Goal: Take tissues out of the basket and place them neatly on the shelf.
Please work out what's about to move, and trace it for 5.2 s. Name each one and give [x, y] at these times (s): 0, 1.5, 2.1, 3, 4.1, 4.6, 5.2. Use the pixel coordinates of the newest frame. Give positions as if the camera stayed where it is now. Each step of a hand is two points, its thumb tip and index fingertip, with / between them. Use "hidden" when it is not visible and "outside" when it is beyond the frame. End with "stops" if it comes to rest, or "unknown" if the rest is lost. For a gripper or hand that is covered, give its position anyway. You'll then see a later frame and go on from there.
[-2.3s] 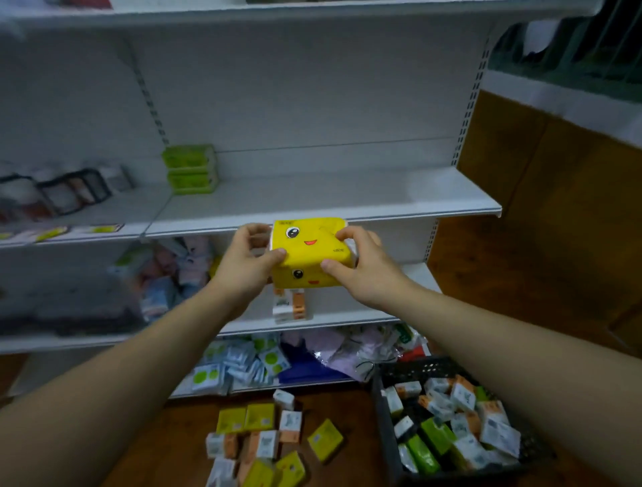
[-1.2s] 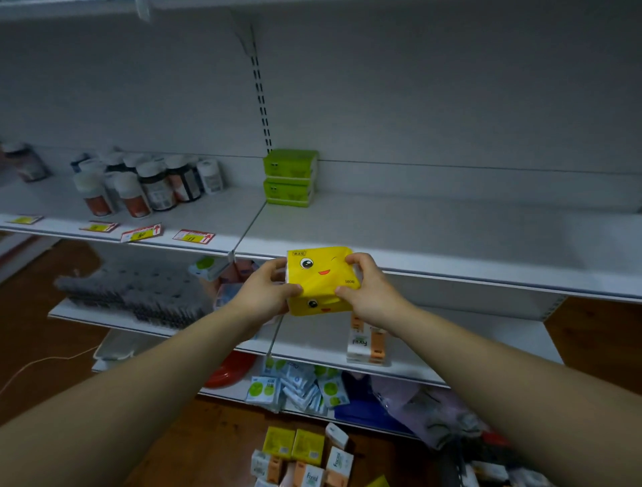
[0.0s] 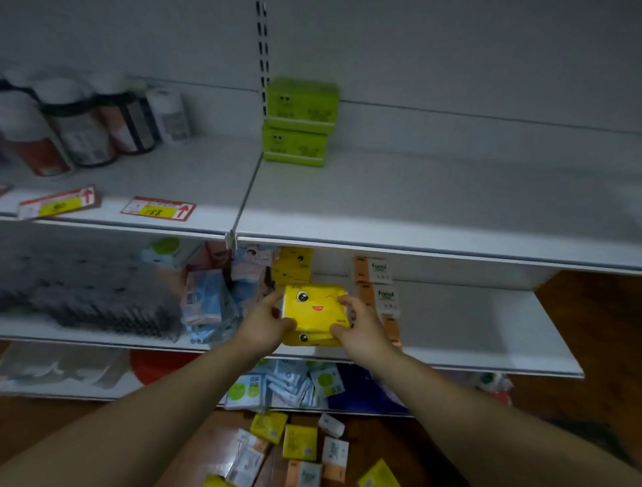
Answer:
yellow cartoon-face tissue pack: [315, 314] [332, 301] [335, 293] [330, 285] stops
left hand: [294, 321]/[294, 297] [313, 315]/[317, 306] [320, 310]/[320, 299] [371, 321]/[359, 294] unknown
right hand: [330, 324]/[335, 297] [331, 321]/[343, 309] [332, 314]/[343, 301] [400, 329]/[396, 317] unknown

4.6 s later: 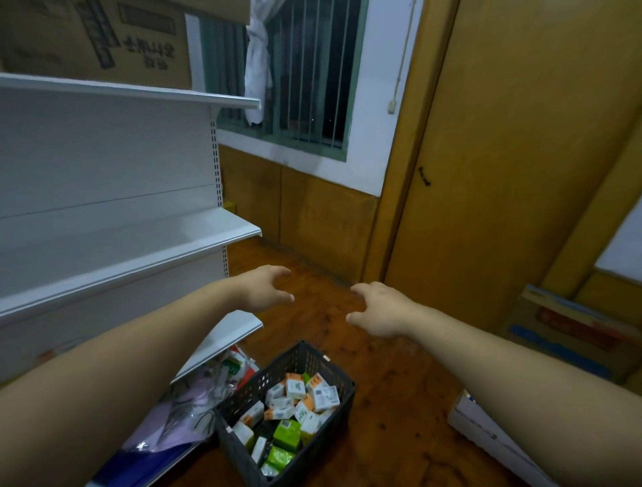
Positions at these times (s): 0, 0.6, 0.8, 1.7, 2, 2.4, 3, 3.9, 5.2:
white and orange Facial tissue pack: [310, 426] [310, 426] [310, 426] [310, 426] [310, 426] [317, 423] [317, 410] [237, 356] [128, 361]
left hand: [296, 295]/[291, 265] [303, 256]/[298, 237] [294, 266]/[287, 251] [289, 375]/[278, 365] [298, 402]/[291, 392] [318, 426]/[310, 410] [314, 420]/[306, 408] [230, 357]/[227, 353] [141, 371]/[128, 364]
right hand: [342, 313]/[349, 282] [328, 274]/[335, 257] [319, 282]/[324, 267] [307, 360]/[306, 347] [309, 397]/[309, 383] [321, 417]/[317, 403] [319, 394]/[316, 394] [248, 352]/[247, 342] [158, 369]/[150, 355]

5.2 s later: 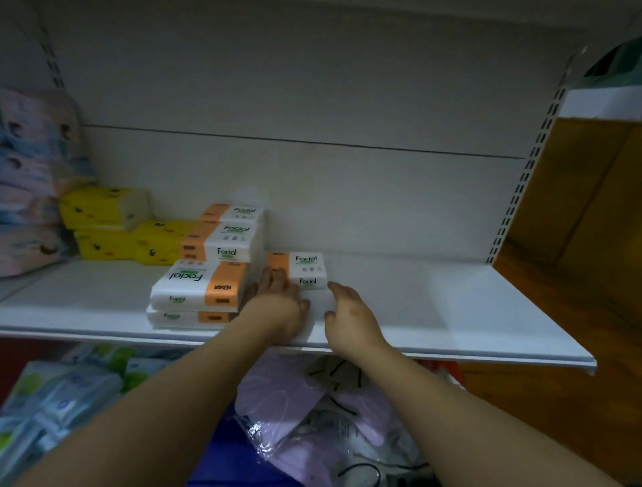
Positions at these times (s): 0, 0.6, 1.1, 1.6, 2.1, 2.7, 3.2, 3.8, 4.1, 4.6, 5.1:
white and orange Facial tissue pack: [297, 270] [290, 251] stops
white and orange Facial tissue pack: outside outside outside outside outside outside [437, 315] [301, 299] [290, 277] stops
left hand: [305, 295]/[294, 274] [312, 289]/[300, 262] [490, 466]/[493, 400] outside outside outside/[534, 462] [408, 346]/[421, 324] [290, 319]/[298, 301] [290, 304]/[277, 277] [324, 328]/[314, 289] outside/[497, 451]
right hand: [329, 310]/[330, 278] [331, 309]/[328, 292] [509, 480]/[505, 426] outside outside outside/[598, 484] [470, 340]/[481, 321] [333, 313]/[327, 298] [315, 301]/[314, 276] [343, 324]/[344, 303] outside/[518, 439]

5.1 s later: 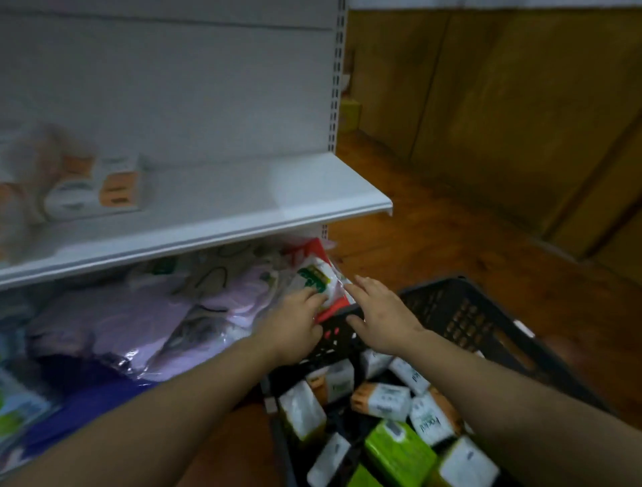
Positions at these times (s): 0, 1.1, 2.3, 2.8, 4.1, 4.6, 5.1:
white and orange Facial tissue pack: [381, 401] [391, 384] [110, 223] [44, 221] hidden hidden [62, 231]
white and orange Facial tissue pack: [410, 375] [410, 375] hidden hidden [422, 358] [412, 353] [335, 266]
left hand: [322, 321]/[326, 290] [384, 377]/[369, 377] [85, 254]/[83, 235] [107, 262]/[70, 217] [424, 362]/[410, 356] [393, 343]/[392, 336] [307, 263]/[296, 259]
right hand: [345, 312]/[343, 277] [405, 390]/[406, 377] [162, 230]/[150, 218] [129, 243]/[109, 208] [443, 372]/[439, 349] [429, 348]/[442, 327] [350, 268]/[358, 236]

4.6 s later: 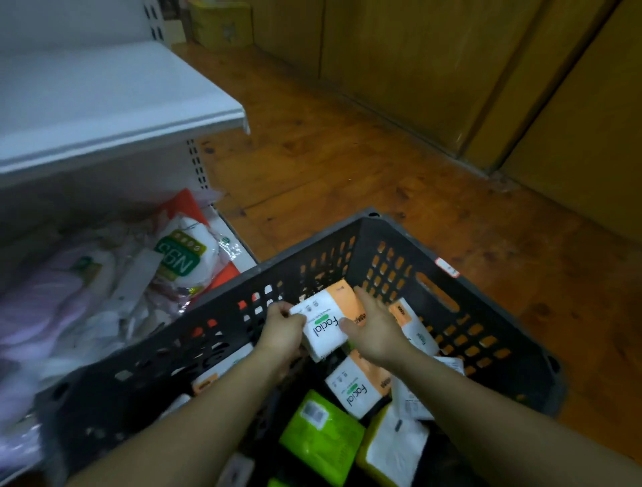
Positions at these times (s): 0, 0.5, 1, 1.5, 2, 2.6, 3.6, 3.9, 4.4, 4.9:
white and orange Facial tissue pack: [328, 319] [118, 242] outside outside outside outside stops
white and orange Facial tissue pack: [295, 328] [295, 328] hidden hidden hidden hidden [303, 323] [309, 343] [290, 315] outside
left hand: [299, 317]/[297, 309] [38, 252]/outside unknown
right hand: [342, 315]/[357, 283] [144, 245]/[158, 178] outside outside outside outside [319, 333]/[322, 309] [318, 346]/[317, 304] [321, 299]/[326, 277] outside/[31, 114]

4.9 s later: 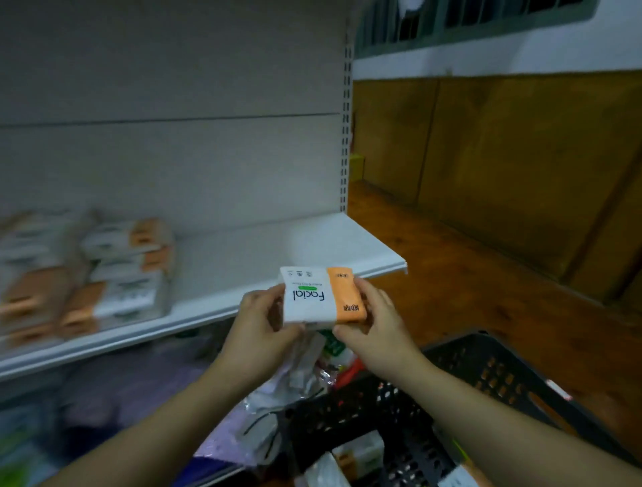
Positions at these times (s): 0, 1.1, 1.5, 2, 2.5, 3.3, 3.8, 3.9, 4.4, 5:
white and orange Facial tissue pack: [322, 296] [107, 264] [112, 253] stops
white and orange Facial tissue pack: [358, 455] [358, 455] [358, 455] [358, 455] [369, 454] [373, 450] [356, 330] [327, 312] [136, 290] [96, 283]
left hand: [304, 327]/[301, 282] [111, 304]/[116, 289] [115, 297]/[114, 273] [274, 332]/[273, 285] [376, 445]/[372, 418] [362, 458]/[358, 436] [328, 331]/[320, 322] [294, 312]/[287, 306] [94, 309]/[88, 285] [109, 337]/[106, 304]
right hand: [334, 324]/[348, 276] [142, 282]/[145, 277] [138, 278]/[140, 259] [296, 315]/[291, 298] [396, 443]/[394, 420] [388, 443]/[385, 432] [377, 328]/[386, 309] [341, 330]/[353, 284] [154, 303]/[154, 268] [153, 296]/[159, 260]

